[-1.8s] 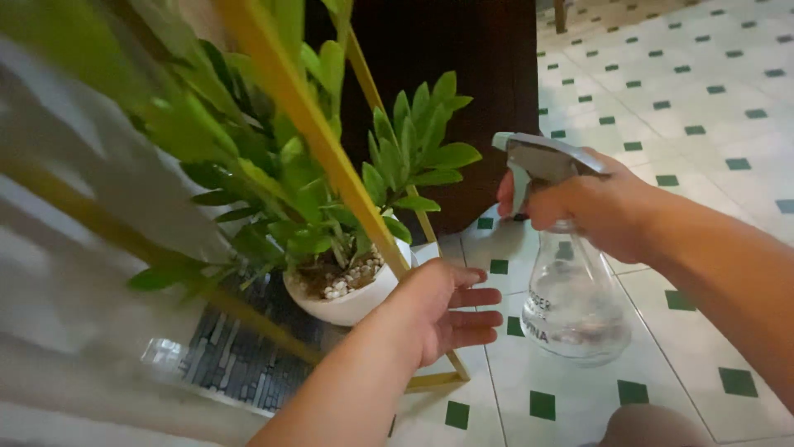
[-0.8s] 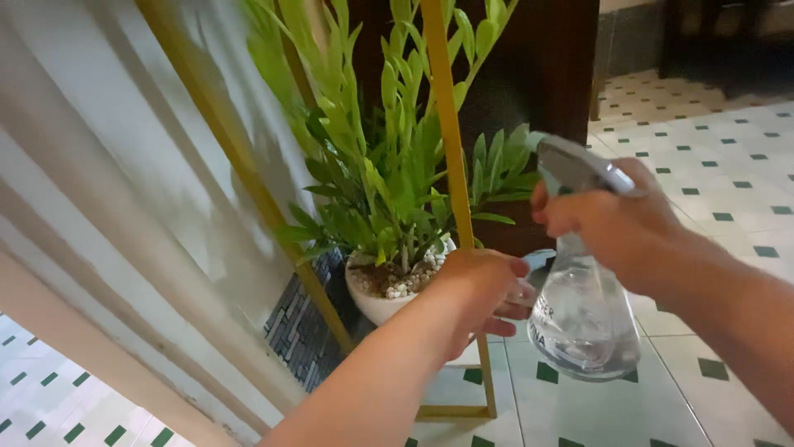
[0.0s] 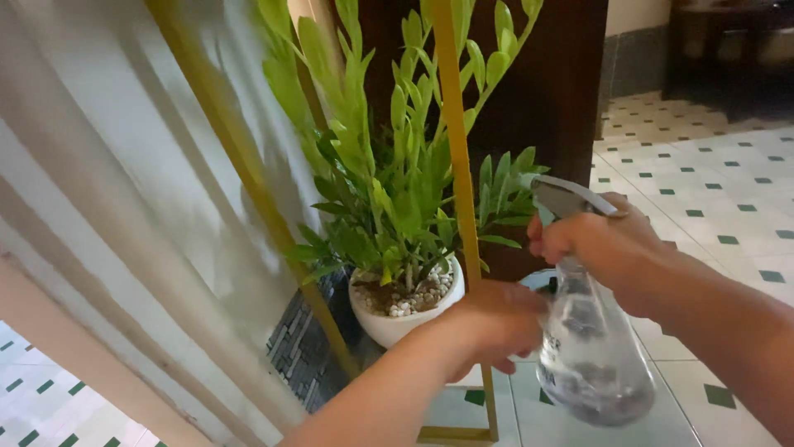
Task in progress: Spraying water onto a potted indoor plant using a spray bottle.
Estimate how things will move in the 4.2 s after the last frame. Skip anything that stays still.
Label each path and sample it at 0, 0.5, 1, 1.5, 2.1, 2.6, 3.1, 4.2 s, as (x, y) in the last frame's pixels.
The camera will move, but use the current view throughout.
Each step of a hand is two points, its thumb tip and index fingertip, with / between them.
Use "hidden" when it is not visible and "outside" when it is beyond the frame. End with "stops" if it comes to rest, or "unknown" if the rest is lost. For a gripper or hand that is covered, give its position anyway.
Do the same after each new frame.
clear spray bottle with grey trigger head: (583, 310) (621, 336) (661, 306) (657, 283) (658, 271) (651, 255) (622, 295) (466, 348)
left hand: (539, 341)/(556, 321) (599, 386)/(590, 356) (656, 351)/(632, 345) (657, 327)/(617, 326) (657, 306)/(625, 293) (647, 299)/(623, 302) (613, 343)/(592, 330) (504, 395)/(491, 324)
right hand: (555, 247)/(538, 227) (571, 264)/(562, 261) (608, 249)/(585, 238) (611, 232)/(576, 228) (616, 232)/(600, 231) (607, 206)/(577, 210) (571, 252)/(534, 235) (432, 277)/(435, 271)

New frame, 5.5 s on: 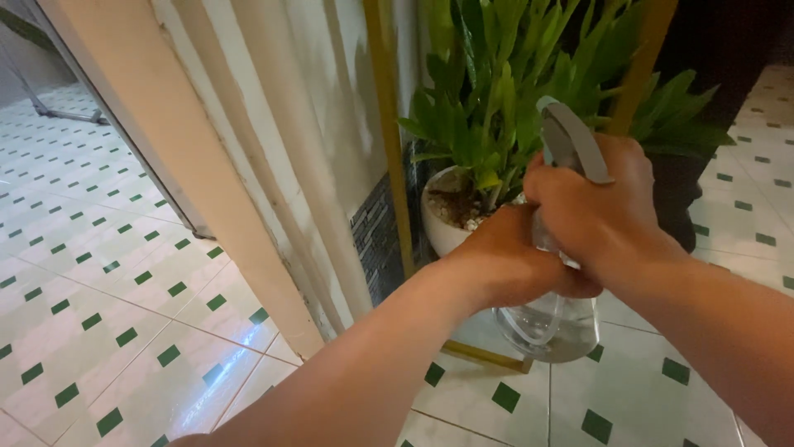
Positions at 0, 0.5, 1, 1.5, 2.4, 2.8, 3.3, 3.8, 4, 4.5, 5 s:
clear spray bottle with grey trigger head: (548, 246) (547, 248) (545, 264) (545, 253) (520, 183) (520, 155) (533, 155) (551, 152) (553, 160) (559, 199) (544, 259)
left hand: (593, 294)/(580, 240) (593, 292)/(577, 220) (586, 299)/(556, 213) (590, 286)/(548, 214) (569, 221)/(516, 149) (563, 188)/(545, 139) (577, 204)/(559, 156) (607, 207)/(568, 118) (608, 212)/(571, 119) (608, 255)/(578, 189) (588, 308)/(558, 232)
right hand: (534, 175)/(537, 170) (532, 173)/(534, 173) (526, 190)/(526, 194) (516, 184)/(514, 184) (490, 95)/(490, 99) (487, 62)/(487, 70) (510, 56)/(504, 54) (530, 51)/(524, 25) (534, 55)/(531, 43) (529, 105)/(521, 106) (516, 176)/(513, 175)

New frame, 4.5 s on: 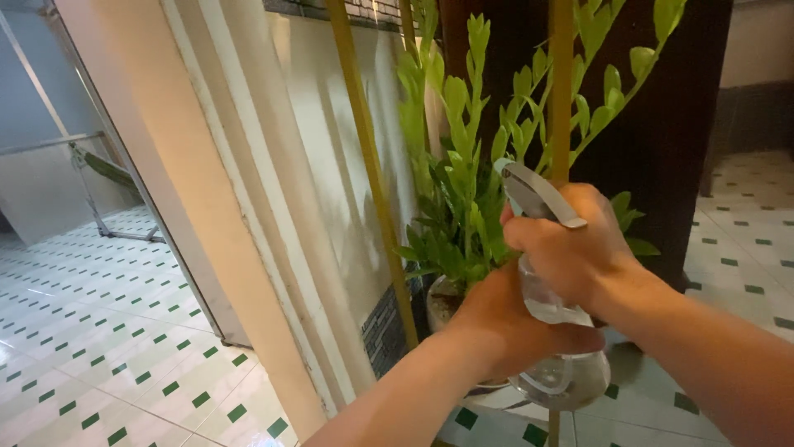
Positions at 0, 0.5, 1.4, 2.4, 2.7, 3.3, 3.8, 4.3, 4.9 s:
clear spray bottle with grey trigger head: (551, 300) (549, 351) (551, 425) (518, 398) (481, 421) (458, 413) (453, 412) (449, 414) (456, 408)
left hand: (595, 350)/(569, 288) (592, 399)/(562, 324) outside/(540, 372) (536, 373)/(505, 354) (475, 312)/(471, 323) (453, 310)/(454, 337) (456, 314)/(447, 319) (457, 318)/(432, 312) (468, 303)/(462, 312)
right hand: (514, 229)/(510, 228) (514, 280)/(512, 278) (516, 341)/(517, 343) (505, 381)/(489, 404) (478, 383)/(460, 428) (449, 370)/(427, 418) (460, 354)/(445, 365) (477, 284)/(462, 289) (483, 304)/(467, 308)

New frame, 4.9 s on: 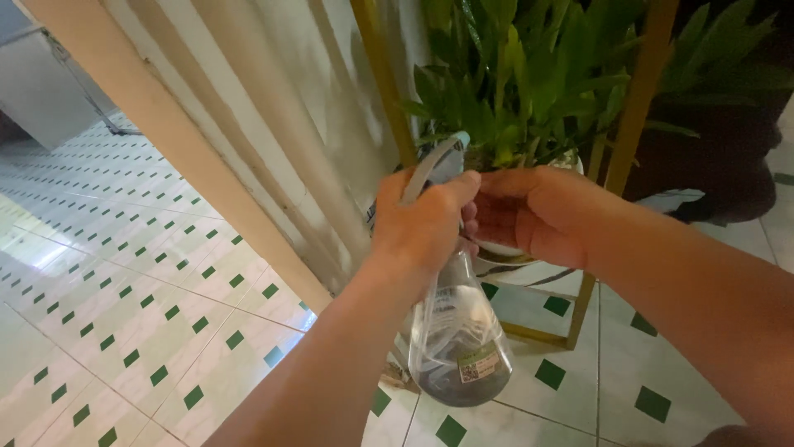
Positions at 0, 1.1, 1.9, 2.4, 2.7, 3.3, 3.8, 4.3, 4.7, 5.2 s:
clear spray bottle with grey trigger head: (454, 288) (495, 224) (507, 298) (469, 303) (462, 286) (471, 272) (465, 288) (445, 290) (434, 288) (444, 288)
left hand: (471, 173)/(464, 186) (527, 89)/(527, 113) (514, 191)/(520, 206) (458, 199)/(472, 216) (437, 185)/(450, 212) (448, 171)/(469, 190) (450, 181)/(468, 203) (432, 177)/(445, 201) (439, 176)/(444, 199) (451, 174)/(427, 189)
right hand: (492, 178)/(472, 184) (555, 176)/(532, 187) (567, 193)/(548, 202) (545, 204)/(526, 211) (542, 209)/(526, 214) (525, 219)/(513, 229) (519, 211)/(506, 219) (502, 196)/(489, 208) (504, 175)/(489, 184) (496, 201)/(500, 213)

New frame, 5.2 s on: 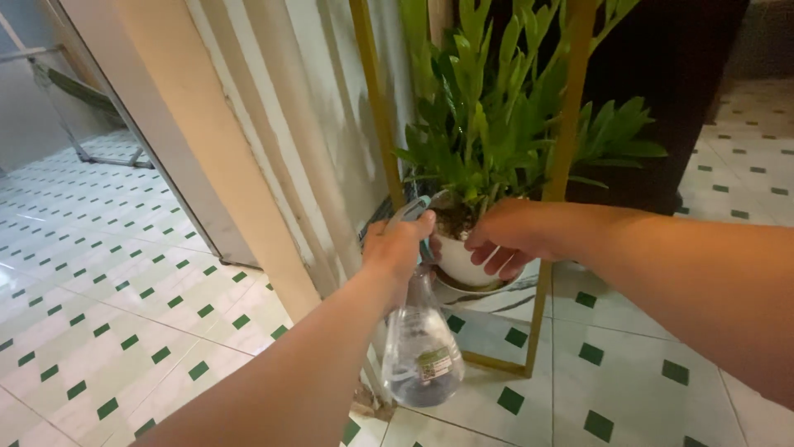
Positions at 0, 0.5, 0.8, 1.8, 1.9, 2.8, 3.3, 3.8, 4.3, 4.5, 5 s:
clear spray bottle with grey trigger head: (419, 313) (442, 322) (459, 341) (460, 335) (448, 338) (439, 289) (431, 259) (442, 254) (446, 251) (447, 232) (446, 191)
left hand: (430, 212)/(409, 224) (449, 230)/(448, 247) (467, 247)/(463, 261) (476, 241)/(470, 255) (468, 238)/(455, 254) (454, 183)/(448, 197) (453, 142)/(440, 166) (459, 132)/(446, 162) (474, 124)/(470, 156) (469, 98)/(464, 130) (472, 65)/(465, 102)
right hand: (467, 239)/(471, 249) (494, 304)/(500, 311) (504, 311)/(505, 316) (490, 307)/(488, 309) (487, 302)/(486, 306) (474, 254)/(479, 262) (476, 216)/(476, 229) (484, 216)/(472, 220) (446, 246)/(418, 194) (442, 233)/(416, 177) (430, 196)/(411, 154)

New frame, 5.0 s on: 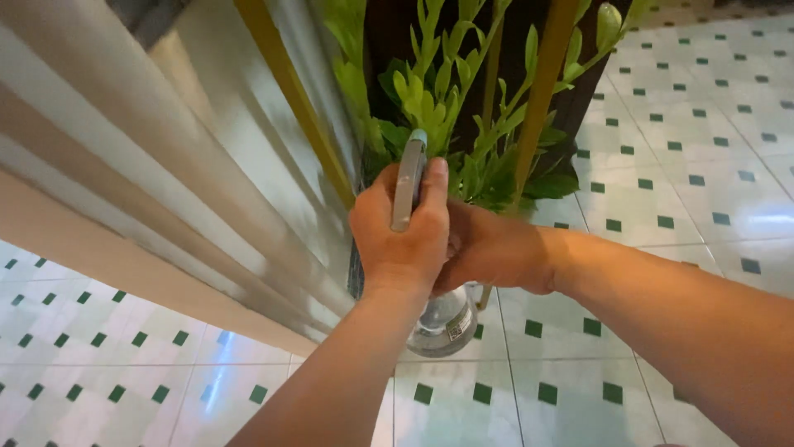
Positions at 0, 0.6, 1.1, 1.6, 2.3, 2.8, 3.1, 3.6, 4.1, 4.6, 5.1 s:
clear spray bottle with grey trigger head: (437, 279) (457, 309) (497, 301) (574, 339) (541, 311) (545, 324) (564, 339) (581, 312) (622, 276) (645, 243) (681, 210)
left hand: (436, 162)/(429, 181) (454, 183)/(444, 200) (521, 177)/(462, 177) (532, 176)/(521, 233) (541, 160)/(518, 206) (537, 179)/(531, 216) (535, 181)/(534, 220) (524, 173)/(515, 207) (536, 197)/(560, 221) (555, 170)/(578, 193) (596, 128)/(626, 144)
right hand: (428, 295)/(388, 227) (443, 320)/(410, 257) (447, 292)/(434, 233) (476, 271)/(475, 249) (465, 238)/(468, 227) (483, 233)/(485, 221) (496, 227)/(487, 219) (518, 217)/(511, 223) (558, 226)/(537, 218) (605, 199)/(583, 190) (628, 160)/(608, 157)

